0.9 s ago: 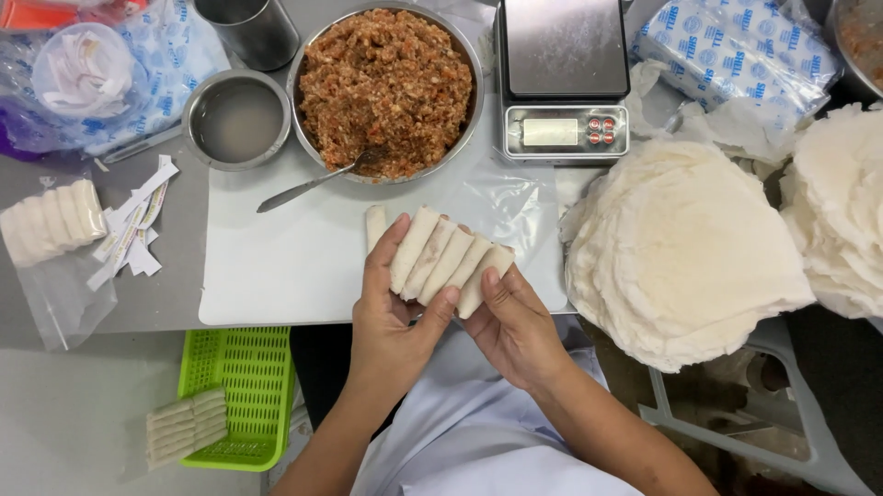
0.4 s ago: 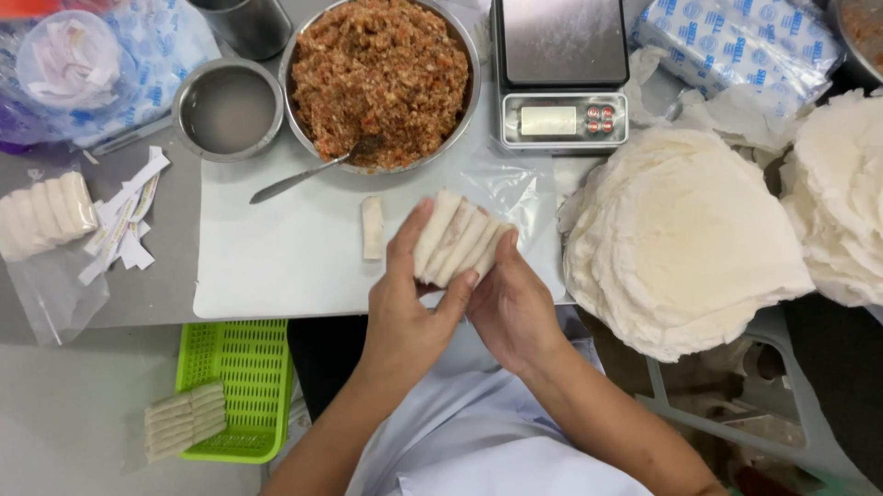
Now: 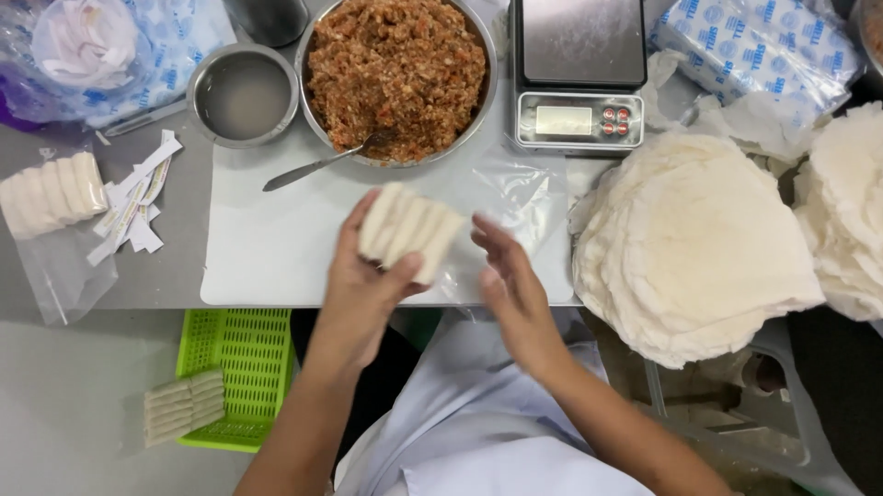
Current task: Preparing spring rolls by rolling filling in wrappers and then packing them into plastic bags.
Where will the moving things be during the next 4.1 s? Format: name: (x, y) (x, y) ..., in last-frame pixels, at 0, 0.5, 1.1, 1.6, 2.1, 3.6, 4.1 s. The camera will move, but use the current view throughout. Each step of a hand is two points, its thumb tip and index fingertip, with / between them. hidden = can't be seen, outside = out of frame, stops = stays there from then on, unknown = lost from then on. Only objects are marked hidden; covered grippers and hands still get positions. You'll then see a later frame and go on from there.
bunch of spring rolls: (408, 234) (297, 313) (432, 340) (409, 319) (422, 329) (466, 251) (454, 346)
clear plastic bag: (510, 214) (497, 227) (486, 236) (479, 239) (485, 251) (429, 281) (391, 356)
left hand: (416, 256)/(369, 193) (313, 336)/(255, 288) (419, 362)/(421, 291) (416, 347)/(382, 288) (434, 360)/(418, 294) (469, 275)/(443, 211) (443, 377)/(469, 304)
right hand: (493, 276)/(482, 221) (476, 306)/(469, 299) (469, 303)/(465, 302) (462, 305)/(459, 305) (442, 324)/(442, 323) (410, 376)/(404, 371) (472, 262)/(432, 284)

